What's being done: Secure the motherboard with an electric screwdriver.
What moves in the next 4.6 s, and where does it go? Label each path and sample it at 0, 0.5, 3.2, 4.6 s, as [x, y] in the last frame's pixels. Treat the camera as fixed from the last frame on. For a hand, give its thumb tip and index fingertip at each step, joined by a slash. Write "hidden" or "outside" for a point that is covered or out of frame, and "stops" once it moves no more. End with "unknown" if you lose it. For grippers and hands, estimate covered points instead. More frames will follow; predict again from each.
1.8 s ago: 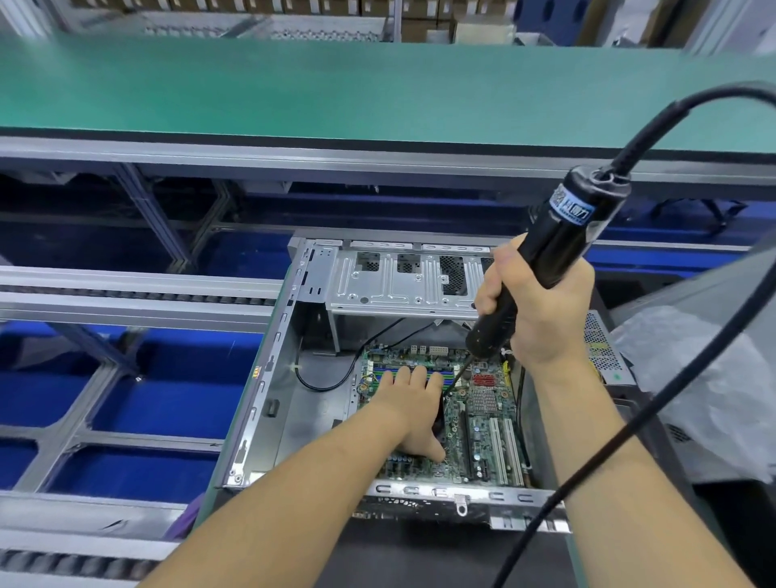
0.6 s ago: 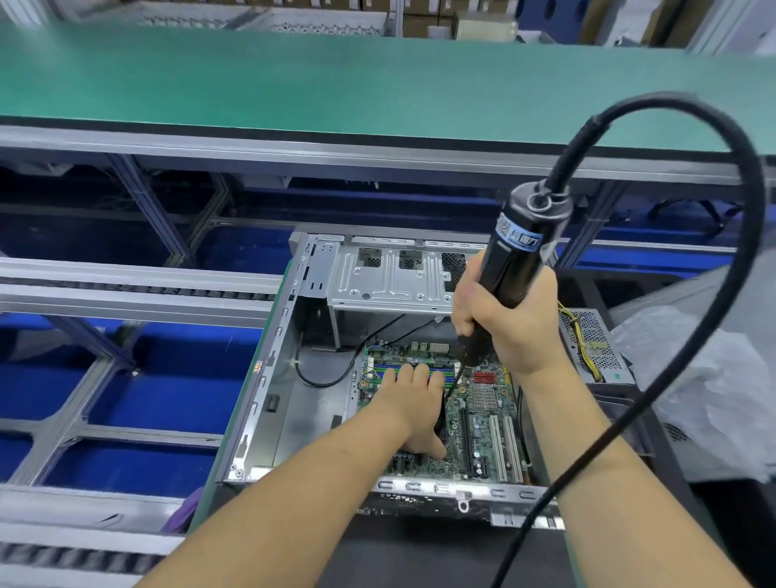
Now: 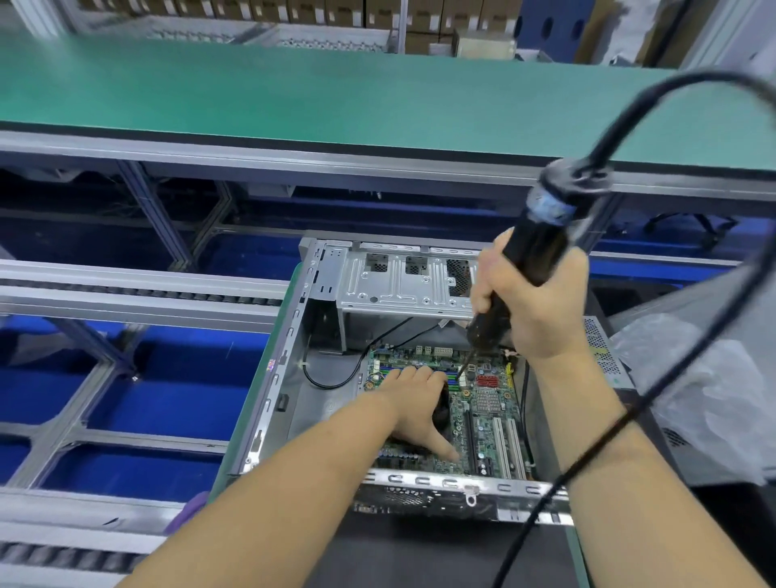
black corded electric screwdriver: [533, 255] [438, 288] [404, 282] [577, 267]
left hand: [457, 456]/[443, 376] [374, 367]/[364, 382] [425, 393]/[399, 377] [522, 314]/[526, 286]
right hand: [476, 244]/[489, 275] [382, 280]/[398, 312] [342, 296]/[369, 313] [504, 267]/[507, 242]

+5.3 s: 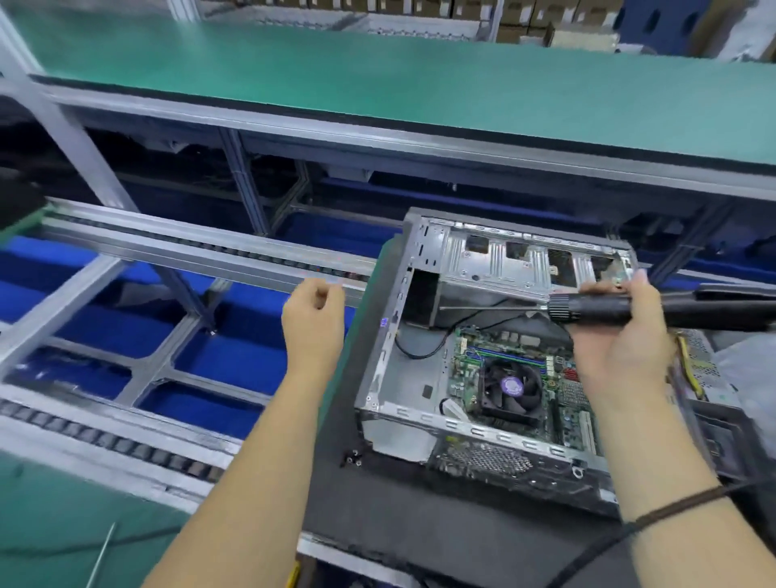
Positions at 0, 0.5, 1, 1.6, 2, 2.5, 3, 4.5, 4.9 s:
black corded electric screwdriver: [661, 310] [601, 292] [600, 298] [596, 299] [595, 298] [598, 294] [617, 293] [710, 275] [708, 273]
small black screws: [352, 458] [352, 458] [346, 452] [341, 459] [343, 455] [341, 438] [328, 333] [490, 303] [487, 300]
left hand: [334, 294]/[336, 311] [351, 446]/[359, 440] [359, 455]/[349, 450] [355, 464]/[355, 457] [353, 455]/[351, 455] [351, 431]/[354, 438] [333, 357]/[344, 335] [478, 317]/[482, 323] [478, 318]/[484, 321]
right hand: [631, 273]/[623, 279] [554, 255]/[565, 264] [560, 259]/[570, 269] [560, 261]/[569, 272] [558, 260]/[568, 270] [562, 259]/[571, 268] [582, 255]/[584, 267] [652, 248]/[661, 260] [653, 249]/[661, 258]

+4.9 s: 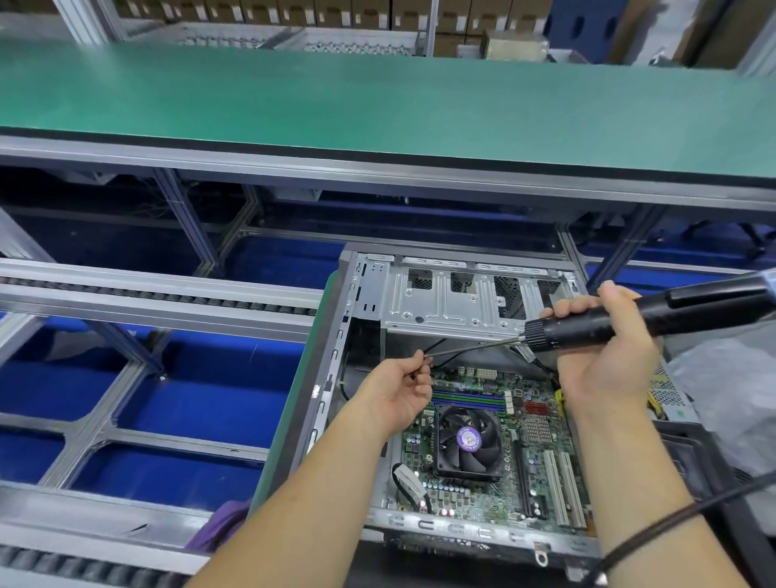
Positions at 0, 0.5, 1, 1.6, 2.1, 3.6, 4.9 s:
black corded electric screwdriver: [652, 314] [652, 313] [612, 295] [554, 287] [508, 288] [454, 305] [451, 317]
left hand: [426, 362]/[433, 366] [428, 359]/[430, 364] [427, 369]/[430, 371] [397, 383]/[414, 381] [427, 422]/[424, 431] [459, 415]/[438, 409] [460, 413]/[440, 412]
right hand: [594, 287]/[603, 299] [592, 287]/[601, 298] [526, 284]/[541, 287] [471, 280]/[481, 289] [467, 276]/[455, 284] [412, 295]/[419, 316] [407, 312]/[419, 320]

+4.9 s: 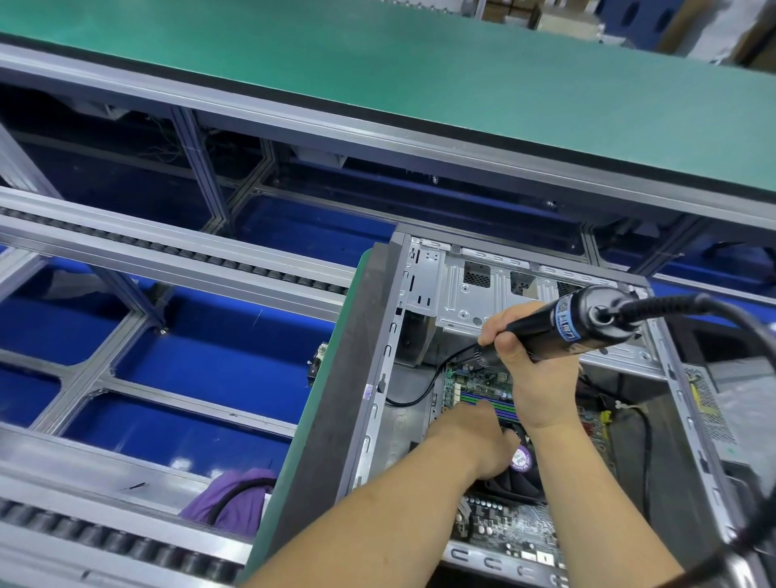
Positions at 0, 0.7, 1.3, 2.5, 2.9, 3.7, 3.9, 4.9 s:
black corded electric screwdriver: [546, 332] [771, 369] outside [743, 380] [717, 375] [577, 340] [568, 335] [549, 331]
left hand: [508, 426]/[479, 419] [465, 376]/[466, 359] [465, 380]/[466, 374] [463, 375]/[463, 373] [468, 376]/[465, 373] [488, 390]/[437, 389] stops
right hand: [501, 321]/[495, 327] [721, 336]/[661, 341] [745, 348]/[672, 351] [687, 351]/[629, 348] [658, 349]/[610, 346] [530, 317]/[518, 326] [520, 316]/[513, 321] [508, 315]/[501, 327]

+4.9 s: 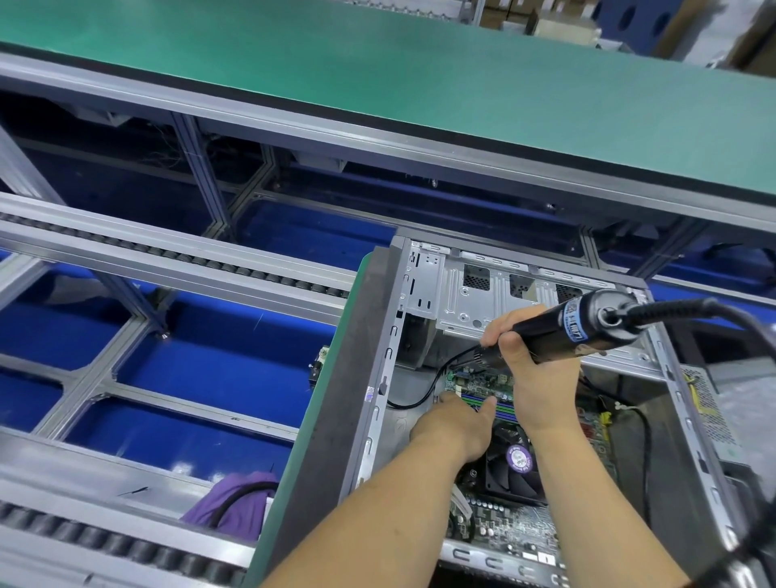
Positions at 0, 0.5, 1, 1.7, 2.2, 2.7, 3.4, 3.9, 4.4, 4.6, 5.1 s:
black corded electric screwdriver: [548, 333] [562, 337] [573, 341] [710, 353] [741, 366] [725, 310] [693, 300] [706, 305] [713, 309] [726, 312] [738, 316]
left hand: [488, 397]/[439, 392] [486, 399]/[444, 392] [487, 395]/[437, 395] [457, 377]/[451, 359] [465, 380]/[462, 379] [446, 388]/[456, 385] [445, 393]/[450, 388] [446, 383]/[451, 383] [452, 382]/[455, 382] stops

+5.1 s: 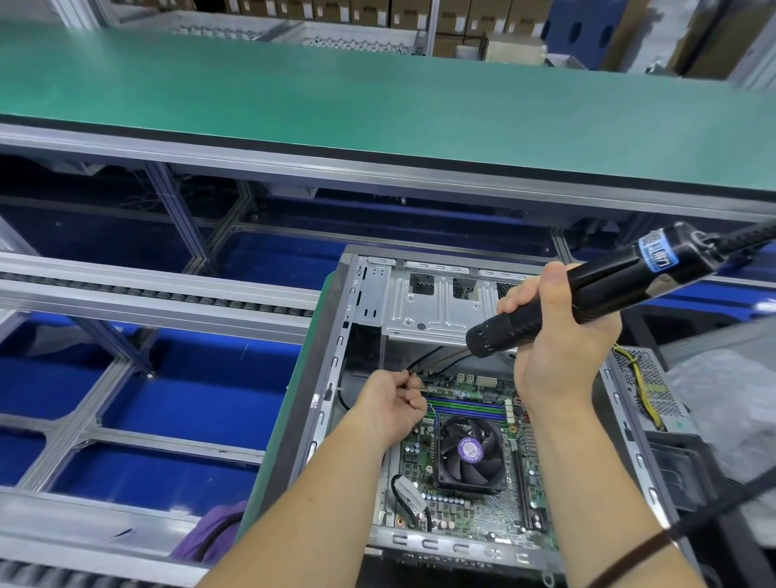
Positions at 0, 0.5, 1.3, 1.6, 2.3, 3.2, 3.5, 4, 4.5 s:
black corded electric screwdriver: [590, 291] [595, 290] [582, 286] [567, 287] [494, 306] [464, 336] stops
left hand: [409, 385]/[413, 382] [411, 382]/[414, 380] [417, 383]/[418, 382] [383, 393]/[394, 396] [400, 437]/[403, 451] [399, 448]/[402, 463] stops
right hand: [552, 263]/[539, 276] [548, 261]/[544, 275] [542, 255]/[521, 281] [528, 259]/[515, 280] [444, 293]/[450, 317] [415, 333]/[427, 345] [404, 334]/[417, 340] stops

